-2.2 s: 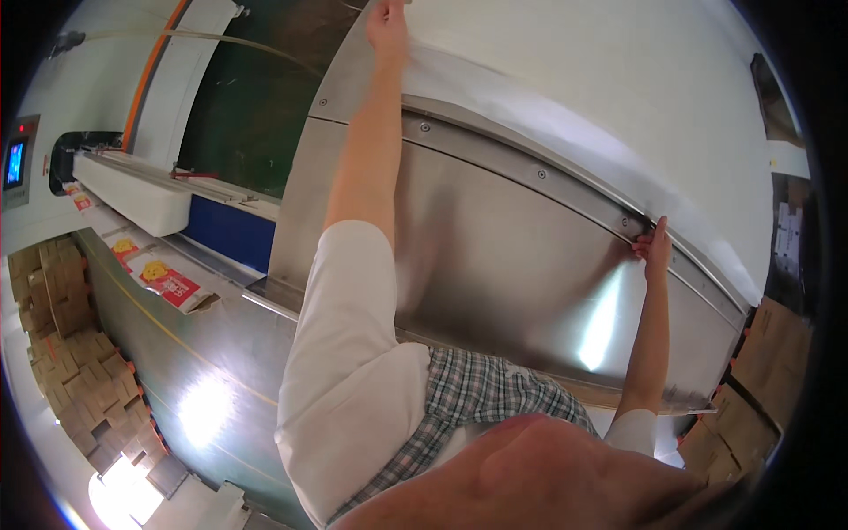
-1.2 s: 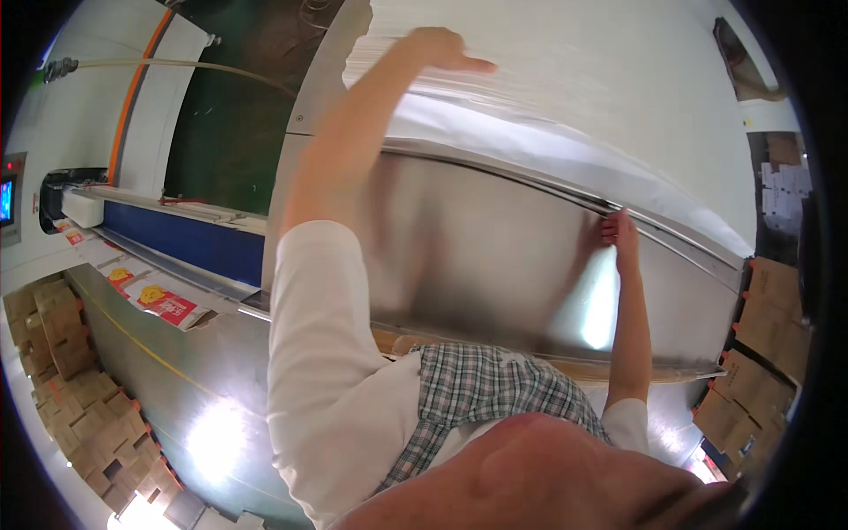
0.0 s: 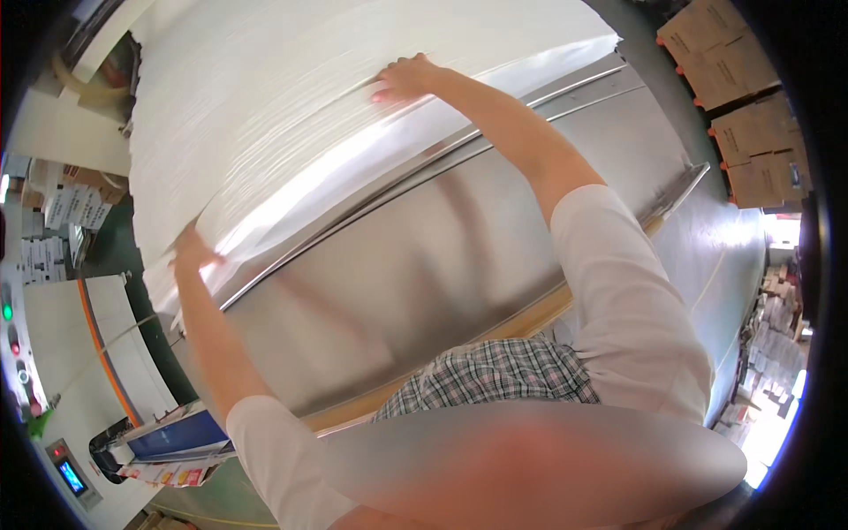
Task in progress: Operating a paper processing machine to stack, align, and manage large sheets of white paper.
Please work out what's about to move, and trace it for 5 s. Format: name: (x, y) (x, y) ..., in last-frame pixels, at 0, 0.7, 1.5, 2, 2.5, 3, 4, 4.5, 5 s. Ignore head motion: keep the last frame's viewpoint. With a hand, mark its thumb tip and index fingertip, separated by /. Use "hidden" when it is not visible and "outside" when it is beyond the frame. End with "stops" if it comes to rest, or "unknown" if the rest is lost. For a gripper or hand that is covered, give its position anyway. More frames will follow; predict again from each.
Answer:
long white paper stack: (351, 132) (405, 108) (465, 143) (496, 275) (471, 261) (438, 247) (353, 287) (288, 319) (272, 331)
left hand: (222, 263)/(192, 218) (201, 287)/(178, 254) (182, 306)/(153, 284) (276, 404)/(259, 384) (251, 377)/(247, 350) (255, 320)/(249, 300) (253, 365)/(253, 356) (193, 362)/(186, 357) (216, 369)/(211, 364)
right hand: (377, 100)/(380, 82) (575, 52)/(560, 31) (648, 74)/(645, 54) (654, 167)/(647, 150) (650, 147)/(630, 135) (636, 109)/(626, 99) (317, 331)/(289, 323) (248, 331)/(234, 321) (264, 338)/(241, 329)

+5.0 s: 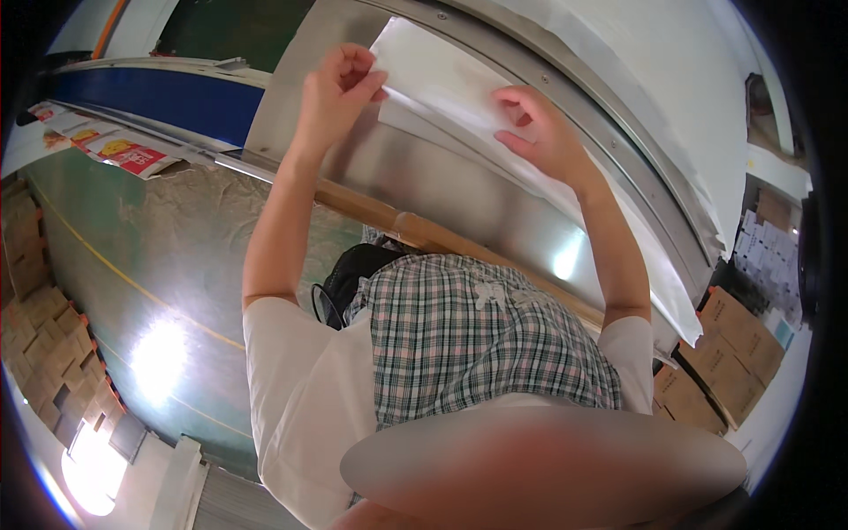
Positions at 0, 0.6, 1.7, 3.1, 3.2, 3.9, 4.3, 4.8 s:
long white paper stack: (563, 159) (567, 167) (561, 167) (529, 148) (527, 148) (513, 152) (509, 174) (554, 223)
left hand: (383, 72)/(372, 60) (369, 60)/(364, 43) (488, 138)/(486, 122) (362, 62)/(365, 57) (356, 67)/(358, 63) (342, 102)/(349, 96) (332, 66)/(329, 56) (341, 77)/(331, 79)
right hand: (505, 133)/(499, 96) (513, 132)/(512, 103) (488, 67)/(497, 53) (421, 52)/(412, 30) (419, 43)/(416, 21) (385, 81)/(384, 80) (405, 51)/(413, 36) (576, 253)/(583, 239)

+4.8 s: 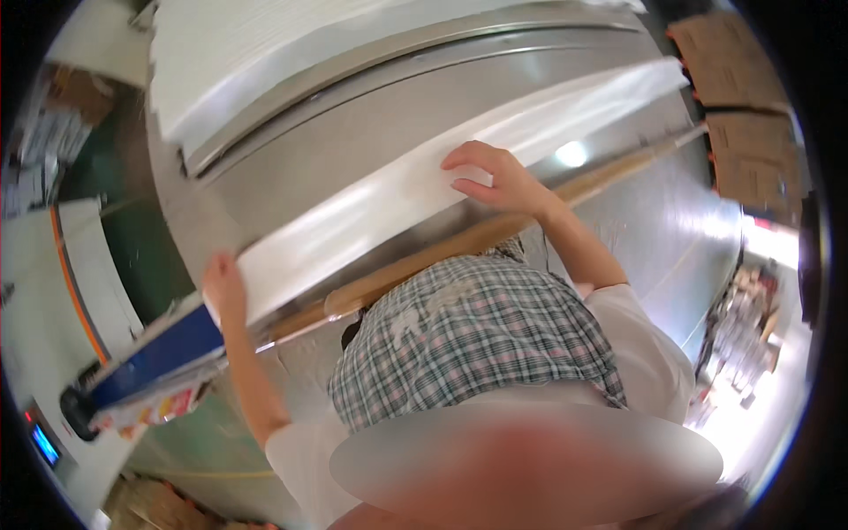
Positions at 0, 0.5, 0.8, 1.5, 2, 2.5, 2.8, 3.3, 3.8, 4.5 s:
long white paper stack: (431, 179) (459, 142) (523, 114) (539, 103) (506, 151) (403, 217) (308, 270) (219, 334) (185, 348) (69, 375)
left hand: (223, 257)/(223, 261) (245, 250)/(231, 250) (360, 188)/(324, 179) (338, 184)/(317, 184) (376, 200)/(335, 192) (426, 207)/(399, 200) (428, 200)/(405, 194) (369, 237)/(323, 225) (294, 270)/(255, 256) (201, 180)/(192, 175)
right hand: (460, 184)/(452, 169) (584, 100)/(577, 88) (617, 65)/(615, 55) (626, 49)/(623, 43) (622, 79)/(610, 70) (557, 132)/(535, 120) (490, 152)/(478, 144) (399, 194)/(399, 179) (314, 244)/(324, 222) (436, 67)/(435, 72)

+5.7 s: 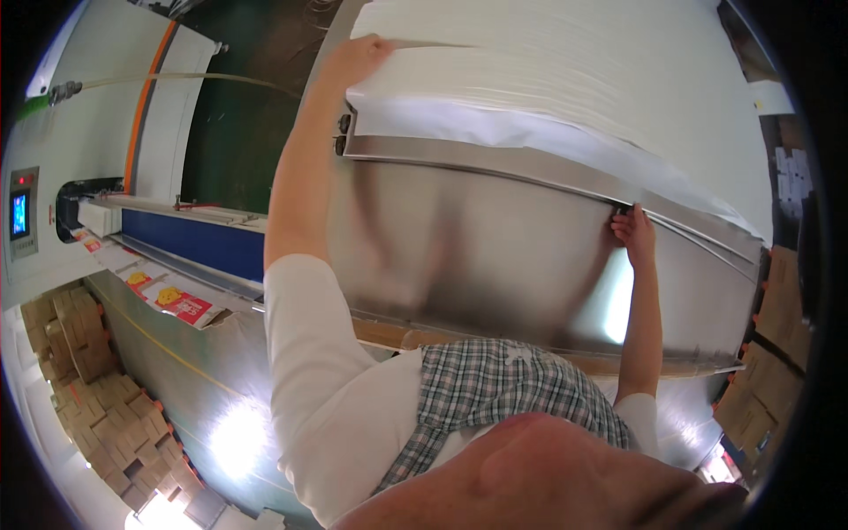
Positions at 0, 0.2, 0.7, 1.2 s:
long white paper stack: (556, 103) (558, 102) (568, 119) (599, 121)
left hand: (394, 49)/(382, 50) (480, 70)/(449, 53) (479, 120)/(481, 66) (467, 111)/(464, 54)
right hand: (638, 203)/(626, 211) (616, 206)/(609, 213) (482, 73)/(477, 63) (645, 128)/(650, 125)

